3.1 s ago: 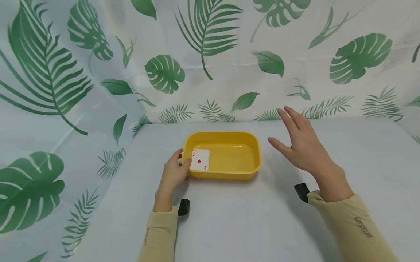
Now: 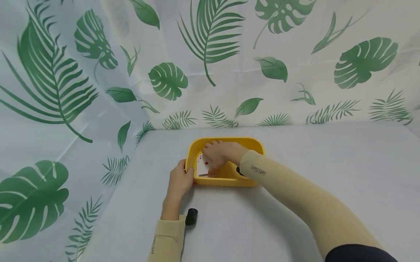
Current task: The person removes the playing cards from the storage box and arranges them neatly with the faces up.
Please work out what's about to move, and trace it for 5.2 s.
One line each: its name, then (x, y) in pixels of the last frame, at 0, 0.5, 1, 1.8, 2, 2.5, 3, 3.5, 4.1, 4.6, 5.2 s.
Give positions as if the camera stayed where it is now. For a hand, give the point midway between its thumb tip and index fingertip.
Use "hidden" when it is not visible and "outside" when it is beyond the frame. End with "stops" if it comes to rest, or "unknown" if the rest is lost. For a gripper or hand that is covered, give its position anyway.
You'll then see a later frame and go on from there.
ace of hearts playing card: (206, 163) (208, 159) (214, 157) (247, 149) (262, 149) (282, 152) (282, 163) (282, 165) (273, 163) stops
right hand: (213, 164) (214, 160) (221, 161) (254, 153) (268, 153) (286, 155) (286, 164) (286, 168) (276, 145) (253, 135) (223, 135)

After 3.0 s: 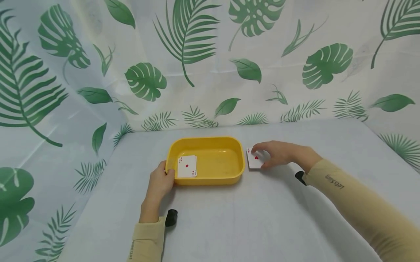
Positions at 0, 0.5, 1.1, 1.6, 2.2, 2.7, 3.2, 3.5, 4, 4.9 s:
right hand: (263, 161) (263, 164) (253, 142) (231, 133) (202, 135) (193, 152) (191, 163) (194, 166) (195, 166) (196, 163)

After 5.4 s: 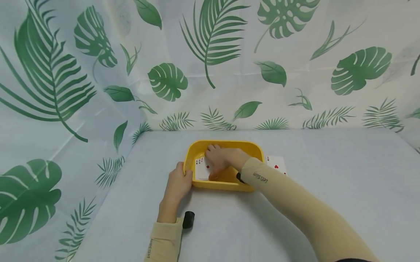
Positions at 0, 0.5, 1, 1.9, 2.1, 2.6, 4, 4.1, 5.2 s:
ace of diamonds playing card: (207, 167) (209, 162) (220, 152) (275, 143) (286, 150) (298, 162) (299, 167) stops
right hand: (214, 167) (216, 161) (227, 154) (282, 148) (293, 154) (306, 166) (294, 152) (291, 149) (231, 142)

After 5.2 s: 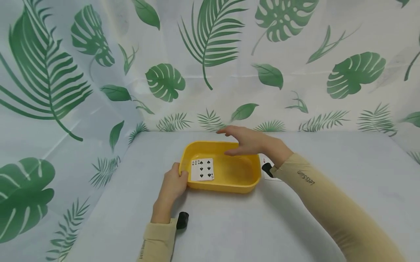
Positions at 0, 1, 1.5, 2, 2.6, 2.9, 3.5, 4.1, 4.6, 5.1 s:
six of spades playing card: (205, 170) (205, 170) (206, 168) (209, 159) (227, 146) (244, 143) (276, 146) (307, 162) (315, 170) (318, 172)
right hand: (228, 143) (211, 169) (212, 168) (216, 160) (235, 149) (252, 147) (283, 150) (316, 165) (323, 172) (326, 176)

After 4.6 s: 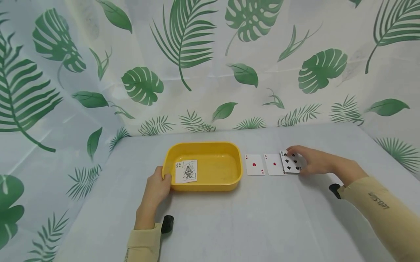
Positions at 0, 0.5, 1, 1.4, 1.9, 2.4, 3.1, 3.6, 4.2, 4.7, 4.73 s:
right hand: (300, 164) (303, 167) (303, 168) (296, 161) (277, 150) (254, 141) (219, 142) (199, 153) (194, 169) stops

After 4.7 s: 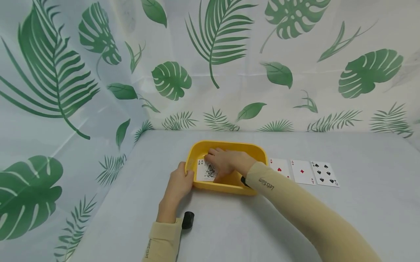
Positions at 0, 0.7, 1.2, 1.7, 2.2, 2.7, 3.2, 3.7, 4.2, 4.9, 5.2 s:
joker playing card: (211, 171) (213, 165) (227, 150) (255, 150) (284, 167) (288, 199) (286, 202) (283, 204) stops
right hand: (216, 171) (219, 165) (232, 152) (261, 152) (288, 169) (293, 202) (291, 206) (292, 178) (272, 148) (223, 137) (212, 151)

